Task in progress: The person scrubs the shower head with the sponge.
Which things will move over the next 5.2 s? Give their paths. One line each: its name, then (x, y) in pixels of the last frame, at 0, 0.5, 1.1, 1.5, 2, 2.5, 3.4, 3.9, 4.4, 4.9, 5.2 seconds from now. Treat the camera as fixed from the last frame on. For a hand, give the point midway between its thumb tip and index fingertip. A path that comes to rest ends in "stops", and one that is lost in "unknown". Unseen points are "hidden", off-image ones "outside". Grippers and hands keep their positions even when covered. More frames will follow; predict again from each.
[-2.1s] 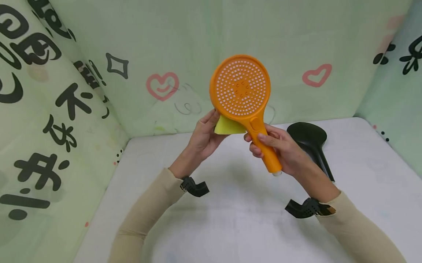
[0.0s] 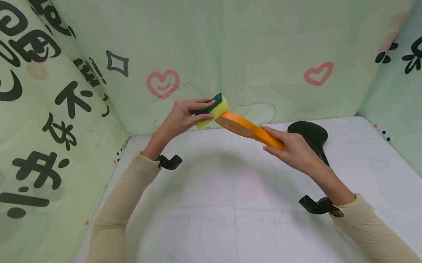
orange shower head: (248, 130) (247, 131) (248, 131) (249, 140) (247, 138) (246, 134) (242, 135) (233, 141) (231, 147) (231, 149) (239, 141)
green and yellow sponge: (213, 110) (217, 117) (219, 121) (231, 130) (230, 128) (232, 126) (228, 124) (230, 118) (223, 123) (226, 126) (220, 120)
left hand: (221, 112) (227, 121) (227, 124) (236, 134) (236, 131) (236, 130) (234, 127) (234, 122) (231, 123) (234, 128) (228, 123)
right hand: (267, 138) (270, 139) (271, 145) (265, 147) (259, 145) (257, 139) (254, 138) (252, 143) (254, 149) (254, 151) (261, 145)

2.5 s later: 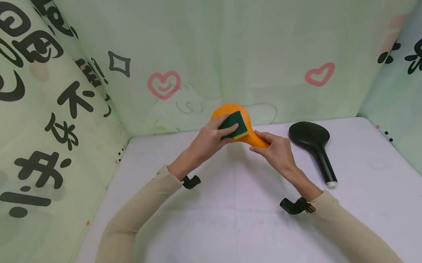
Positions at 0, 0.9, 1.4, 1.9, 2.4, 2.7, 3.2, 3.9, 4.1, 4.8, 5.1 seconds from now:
orange shower head: (247, 134) (243, 135) (234, 141) (232, 147) (232, 149) (240, 141) (249, 123) (247, 123) (249, 124) (242, 124) (241, 123)
green and yellow sponge: (233, 126) (230, 124) (231, 119) (225, 123) (227, 127) (222, 121) (233, 126) (223, 121) (231, 128) (223, 122) (206, 117)
left hand: (237, 131) (235, 128) (236, 123) (232, 124) (235, 129) (229, 123) (240, 131) (234, 127) (241, 134) (229, 124) (210, 112)
right hand: (258, 140) (255, 138) (253, 144) (255, 149) (255, 151) (263, 145) (262, 134) (262, 135) (259, 136) stops

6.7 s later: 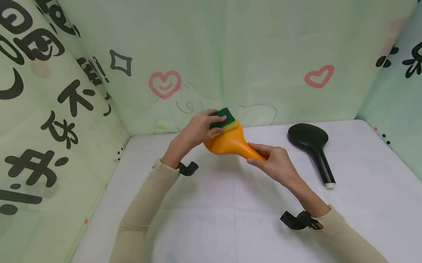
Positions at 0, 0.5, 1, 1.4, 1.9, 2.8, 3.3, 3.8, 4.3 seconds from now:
orange shower head: (234, 142) (225, 150) (233, 142) (236, 138) (236, 136) (235, 138) (227, 139) (225, 145) (225, 146)
green and yellow sponge: (222, 122) (226, 123) (211, 127) (203, 127) (198, 131) (184, 134) (180, 133) stops
left hand: (230, 125) (233, 127) (219, 128) (212, 129) (207, 133) (194, 136) stops
right hand: (253, 151) (245, 158) (250, 152) (252, 147) (252, 146) (251, 148) (241, 148) (238, 152) (236, 154)

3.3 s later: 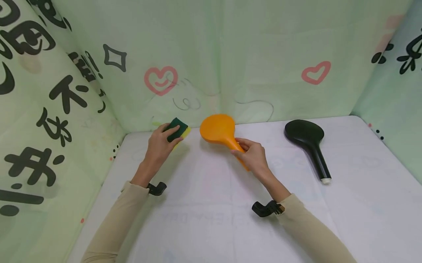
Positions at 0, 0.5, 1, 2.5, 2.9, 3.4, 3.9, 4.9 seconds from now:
orange shower head: (225, 135) (223, 142) (223, 143) (212, 148) stops
green and yellow sponge: (177, 130) (176, 131) (178, 130) (184, 130) (197, 129) (212, 126) (224, 122) (237, 122)
left hand: (187, 133) (186, 133) (188, 133) (194, 134) (206, 132) (221, 129) (233, 126) (246, 126)
right hand: (239, 145) (235, 148) (233, 150) (226, 152) (257, 144) (300, 136) (320, 146) (318, 160)

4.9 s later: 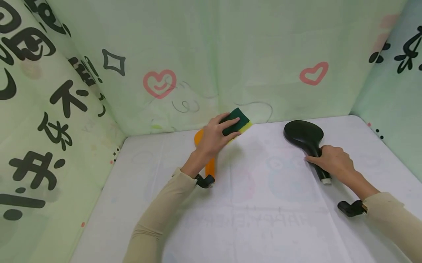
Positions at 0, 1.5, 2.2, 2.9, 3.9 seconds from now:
green and yellow sponge: (235, 123) (253, 121) (251, 122) (250, 121) (246, 113)
black shower head: (309, 143) (283, 130) (280, 127) (282, 127) (281, 121)
left hand: (244, 127) (260, 123) (257, 123) (257, 123) (250, 112)
right hand: (317, 160) (299, 147) (294, 143) (291, 146) (278, 142)

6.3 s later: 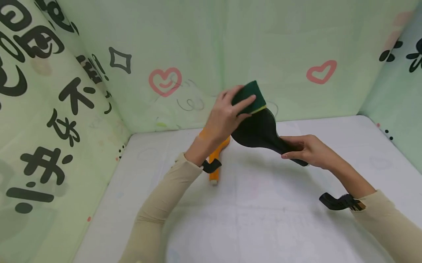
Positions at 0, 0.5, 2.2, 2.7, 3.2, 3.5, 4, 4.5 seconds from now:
green and yellow sponge: (249, 99) (264, 125) (254, 113) (253, 126) (247, 119) (219, 93) (235, 101) (233, 104)
black shower head: (264, 134) (255, 147) (269, 121) (269, 106) (262, 103) (260, 111) (252, 135) (262, 125)
left hand: (261, 111) (265, 129) (260, 120) (252, 120) (247, 114) (226, 95) (242, 103) (243, 112)
right hand: (283, 147) (279, 150) (282, 135) (280, 129) (273, 126) (273, 134) (278, 147) (283, 143)

